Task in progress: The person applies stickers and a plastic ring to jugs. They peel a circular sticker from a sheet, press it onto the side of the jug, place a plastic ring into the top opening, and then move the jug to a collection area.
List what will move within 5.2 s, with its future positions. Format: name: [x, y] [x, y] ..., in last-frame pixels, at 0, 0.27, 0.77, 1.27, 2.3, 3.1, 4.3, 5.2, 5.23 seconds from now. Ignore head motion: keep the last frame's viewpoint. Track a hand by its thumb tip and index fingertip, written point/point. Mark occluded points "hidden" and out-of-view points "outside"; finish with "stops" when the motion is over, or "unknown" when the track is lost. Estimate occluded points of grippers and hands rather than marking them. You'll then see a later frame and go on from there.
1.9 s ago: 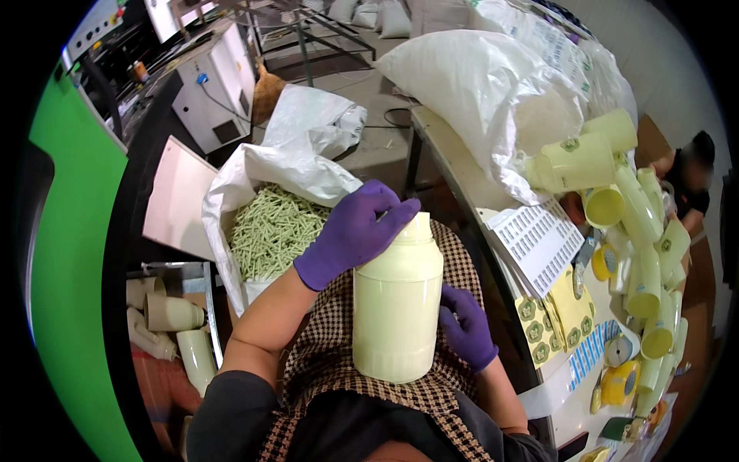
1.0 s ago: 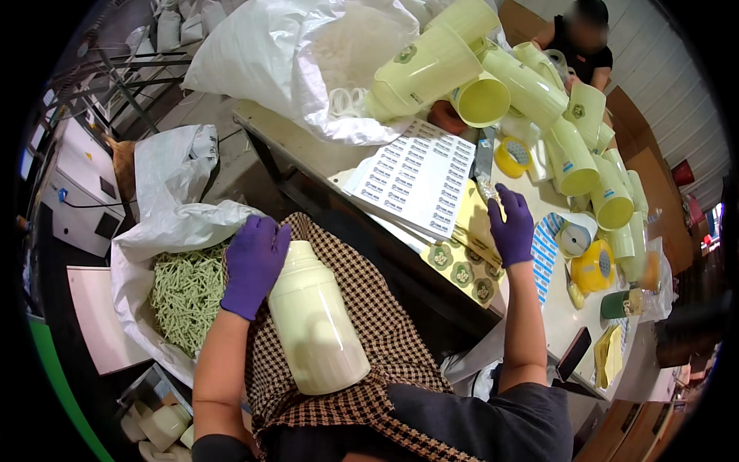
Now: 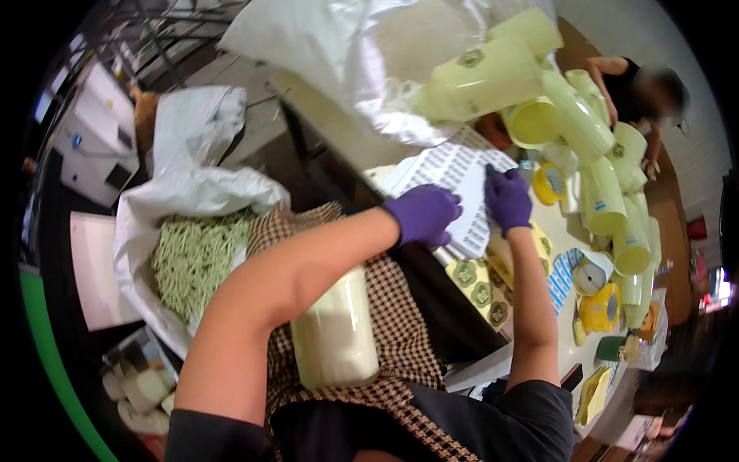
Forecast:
pale green plastic jug: [182, 416] [182, 416] [182, 416] [182, 416] [189, 424] [160, 410] [203, 321] [184, 331] [185, 331]
small black-text label: [487, 171] [452, 202] [337, 296] [346, 306] hidden hidden hidden hidden hidden
left hand: [445, 237]/[452, 216] [390, 200]/[396, 166] [313, 291]/[301, 239] [333, 305]/[307, 245] [214, 440]/[218, 433] [206, 394]/[171, 384] [250, 339]/[219, 336] [258, 334]/[214, 294] [259, 335]/[218, 293]
right hand: [493, 178]/[494, 170] [500, 215]/[495, 197] [360, 315]/[343, 300] [448, 261]/[453, 222] [471, 189]/[461, 184] [266, 367]/[234, 365] [424, 84]/[432, 74] [253, 332]/[237, 330] [254, 330]/[240, 329]

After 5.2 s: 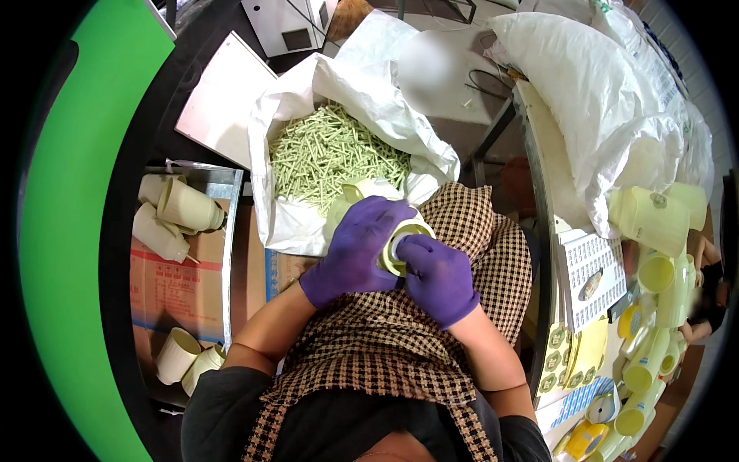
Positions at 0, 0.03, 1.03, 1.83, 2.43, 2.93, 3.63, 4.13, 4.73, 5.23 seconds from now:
pale green plastic jug: [367, 217] [367, 218] [452, 265] [463, 272] [461, 272] [481, 268] [452, 290] stops
yellow sheet of round green stickers: [589, 352] [589, 352] [589, 352] [589, 352] [589, 352] [589, 352] [597, 348] [584, 347] [606, 354] [587, 352]
small blue sticker: hidden hidden hidden [545, 308] [513, 241] hidden hidden hidden hidden hidden
left hand: [405, 269]/[413, 209] [406, 270]/[416, 211] [406, 346]/[420, 340] [423, 334]/[439, 357] [425, 343]/[445, 365] [476, 172]/[497, 177] [571, 360]/[598, 372] [578, 351]/[591, 350] [582, 294]/[617, 313] [570, 351]/[583, 353]
right hand: [408, 264]/[398, 253] [408, 264]/[399, 253] [550, 419]/[566, 417] [553, 314]/[556, 312] [517, 244]/[536, 234] [576, 376]/[590, 372] [571, 369]/[578, 367] [562, 390]/[567, 391] [581, 388]/[598, 385] [561, 388]/[568, 389]

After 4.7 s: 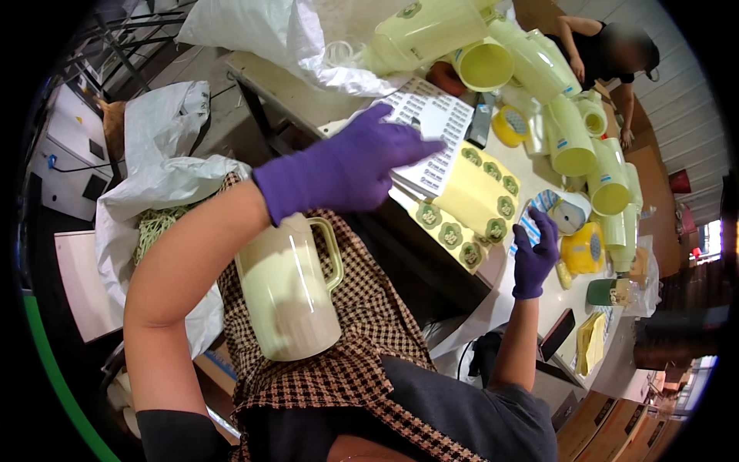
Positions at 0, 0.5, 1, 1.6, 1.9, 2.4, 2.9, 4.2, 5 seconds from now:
pale green plastic jug: [285, 286] [285, 286] [285, 286] [285, 286] [273, 274] [294, 280] [298, 284] [299, 276] [304, 275]
small knife with wrapped handle: [414, 144] [414, 144] [414, 144] [414, 144] [414, 144] [414, 144] [472, 130] [344, 258] [443, 176]
round green flower sticker: hidden [492, 236] [397, 280] [303, 281] [293, 281] hidden hidden hidden hidden
small black-text label: hidden hidden hidden hidden hidden hidden [460, 112] [290, 253] [301, 259]
left hand: [382, 170]/[448, 147] [471, 208]/[491, 195] [412, 129]/[453, 106] [209, 231]/[210, 177] [256, 182]/[264, 170] [297, 189]/[277, 200] [410, 177]/[413, 160] [263, 247]/[258, 202] [284, 258]/[263, 208]
right hand: [513, 230]/[529, 213] [501, 242]/[509, 236] [409, 259]/[411, 256] [305, 264]/[304, 259] [295, 273]/[298, 228] [419, 161]/[429, 139] [461, 131]/[461, 110] [321, 271]/[299, 250] [436, 198]/[431, 159]

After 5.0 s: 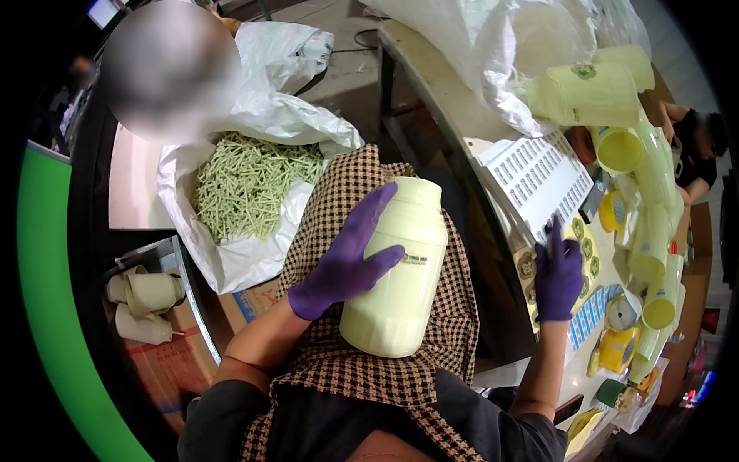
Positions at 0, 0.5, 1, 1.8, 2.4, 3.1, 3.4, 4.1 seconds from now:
pale green plastic jug: [395, 271] [644, 216] hidden hidden hidden hidden hidden hidden
pale green plastic jug: [152, 292] [152, 292] [152, 292] [148, 294] [285, 237] [275, 236] [239, 192] [272, 237]
small knife with wrapped handle: [550, 231] [585, 227] stops
left hand: [398, 253]/[392, 193] [347, 247]/[341, 194] [211, 330]/[203, 323] [154, 311]/[155, 309] [267, 315]/[185, 248] [337, 278]/[324, 236] [252, 206]/[224, 172] [294, 269]/[266, 263]
right hand: [541, 251]/[555, 216] [631, 276]/[629, 253] [606, 180]/[610, 177] [382, 249]/[363, 234] [321, 288]/[302, 208] [332, 280]/[329, 265] [380, 220]/[362, 184] [542, 62]/[547, 50]

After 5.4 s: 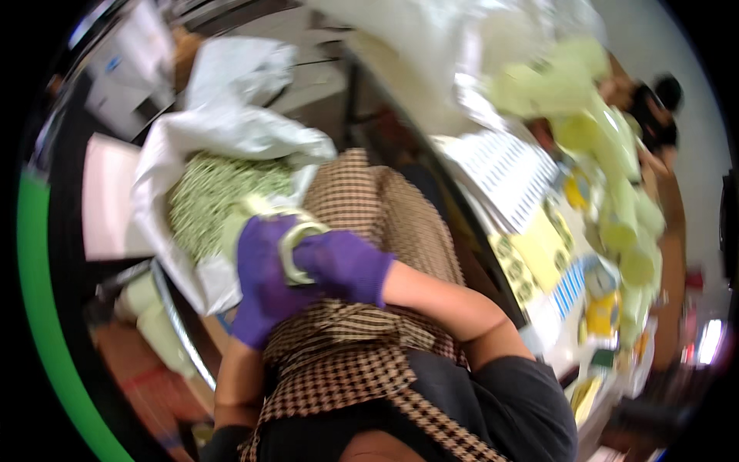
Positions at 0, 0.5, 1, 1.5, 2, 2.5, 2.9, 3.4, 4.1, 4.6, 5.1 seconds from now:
pale green plastic jug: [268, 234] [353, 229] [361, 237] [358, 236] [372, 243] [371, 240] [409, 253] [393, 245] stops
small knife with wrapped handle: hidden [554, 209] [554, 209] [554, 209] [554, 209] [554, 209] [554, 209] [541, 201] [562, 275] hidden hidden
small blue sticker: hidden hidden hidden [552, 295] [411, 196] [392, 189] hidden hidden hidden hidden hidden
left hand: [329, 274]/[298, 219] [354, 337]/[367, 329] [355, 326]/[366, 327] [349, 322]/[369, 333] [351, 289]/[384, 315] [357, 309]/[388, 328] [235, 184]/[309, 93] [358, 161]/[394, 143] [530, 269]/[545, 242] [526, 270]/[544, 245] [528, 279]/[549, 259]
right hand: [308, 284]/[297, 268] [545, 294]/[558, 283] [545, 302]/[554, 294] [546, 304]/[552, 301] [421, 198]/[423, 197] [398, 186]/[418, 168] [527, 255]/[532, 248] [537, 201]/[543, 190] [556, 278]/[562, 270] [553, 259]/[560, 242] [555, 265]/[560, 259]

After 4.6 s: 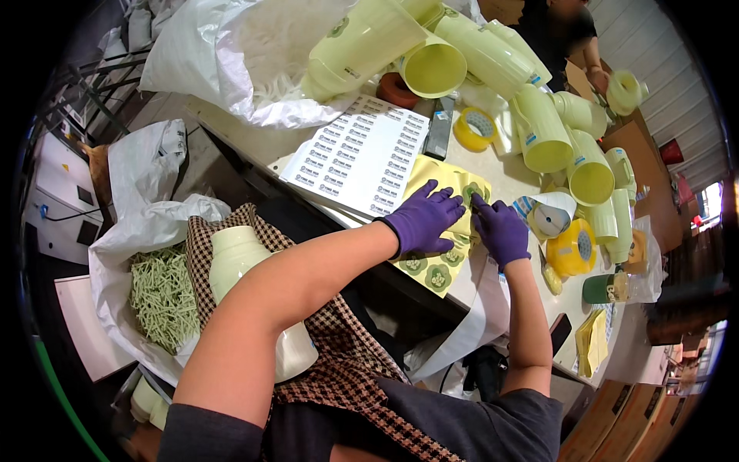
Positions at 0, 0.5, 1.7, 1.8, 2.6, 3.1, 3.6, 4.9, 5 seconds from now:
pale green plastic jug: [256, 291] [256, 291] [245, 314] [243, 315] [286, 300] hidden hidden hidden hidden
pale green plastic jug: [172, 425] [172, 425] [172, 425] [172, 425] [172, 425] [172, 425] [185, 412] [201, 411] [203, 413]
yellow sheet of round green stickers: [448, 202] [448, 204] [385, 244] [385, 244] hidden hidden hidden hidden hidden
round green flower sticker: hidden [465, 236] [259, 327] [260, 327] [287, 306] hidden hidden hidden hidden
left hand: [447, 245]/[460, 208] [453, 254]/[470, 220] [181, 285]/[174, 252] [182, 289]/[172, 256] [253, 242]/[240, 213] [195, 372]/[187, 366] [204, 440]/[203, 428] [227, 394]/[217, 378] [224, 392]/[215, 383]
right hand: [478, 218]/[477, 196] [480, 224]/[484, 215] [286, 351]/[266, 336] [285, 350]/[265, 336] [414, 219]/[423, 179] [436, 158]/[434, 142] [437, 81]/[434, 67] [229, 400]/[226, 387] [231, 398]/[226, 388]

